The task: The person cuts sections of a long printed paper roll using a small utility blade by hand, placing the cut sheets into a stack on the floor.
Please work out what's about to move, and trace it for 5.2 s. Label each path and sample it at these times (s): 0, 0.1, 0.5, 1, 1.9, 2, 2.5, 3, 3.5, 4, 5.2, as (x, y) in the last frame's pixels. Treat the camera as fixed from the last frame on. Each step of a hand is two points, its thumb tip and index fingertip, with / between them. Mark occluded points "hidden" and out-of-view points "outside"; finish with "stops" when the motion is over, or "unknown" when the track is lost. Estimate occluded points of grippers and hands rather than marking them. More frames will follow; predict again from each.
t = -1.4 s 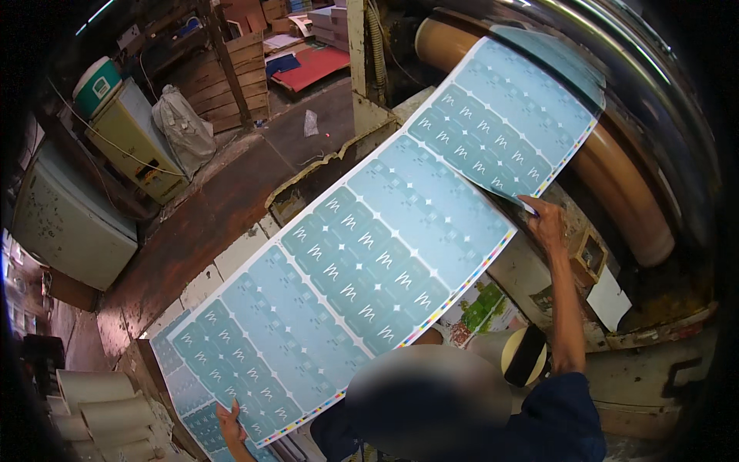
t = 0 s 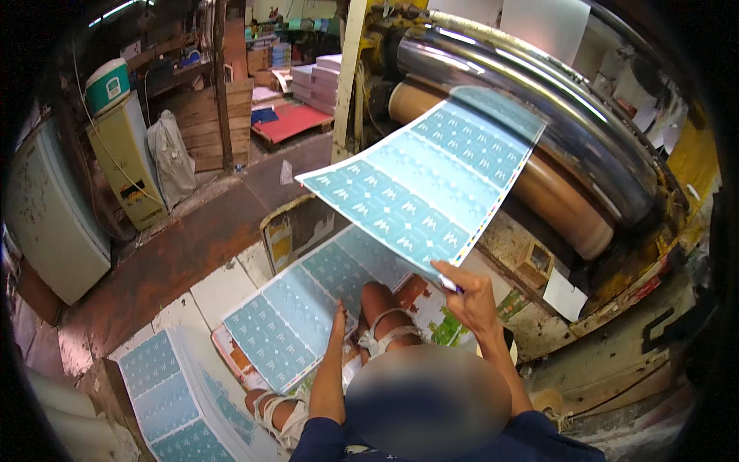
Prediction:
purple-handled utility knife: (446, 282) (458, 302) (441, 312) (451, 311) (513, 217) (534, 206) (525, 215) (519, 212) (474, 226) (473, 241) (493, 215)
teal printed paper sheet: (306, 310) (325, 312) (287, 320) (338, 308) hidden hidden hidden hidden hidden hidden hidden
teal printed paper sheet: (430, 185) (441, 208) (405, 204) (436, 237) (472, 197) (478, 190) (491, 181) (461, 203) (371, 261) (364, 271) (393, 196)
teal printed paper sheet: hidden hidden hidden hidden (501, 147) (501, 146) (498, 157) (507, 156) (474, 176) (458, 185) (480, 148)
left hand: (335, 302)/(341, 308) (356, 302)/(368, 309) (369, 316)/(375, 319) (366, 370)/(359, 372) (311, 343)/(293, 330) (305, 344)/(290, 329) (299, 353)/(280, 341) (270, 384)/(256, 377) (255, 377)/(245, 374) (264, 358)/(257, 353) outside
right hand: (448, 288)/(436, 264) (458, 302)/(446, 280) (452, 319)/(436, 293) (450, 322)/(438, 297) (512, 220)/(507, 221) (534, 204)/(529, 205) (523, 213)/(519, 216) (528, 213)/(522, 195) (486, 232)/(478, 221) (481, 247)/(473, 232) (498, 217)/(486, 198)

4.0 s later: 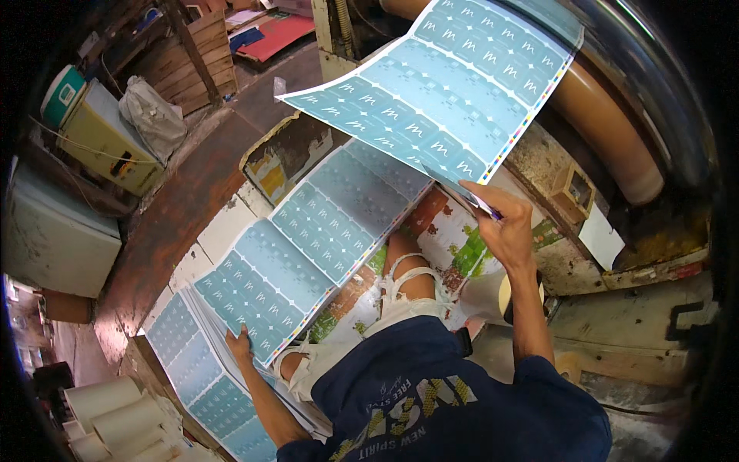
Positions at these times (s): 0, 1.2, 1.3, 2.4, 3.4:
purple-handled utility knife: (471, 198) (509, 181) (506, 177) (480, 232) (604, 64)
teal printed paper sheet: (309, 243) (303, 155) (303, 155) hidden hidden
teal printed paper sheet: (445, 98) (485, 35) (479, 32) (484, 39) (365, 227)
left hand: (247, 323)/(239, 318) (355, 441)/(346, 447) (356, 440)/(348, 446) (221, 260)/(257, 244) (199, 432)/(189, 432)
right hand: (485, 207)/(471, 183) (519, 182)/(498, 142) (519, 180)/(497, 137) (523, 232)/(465, 158) (613, 75)/(610, 40)

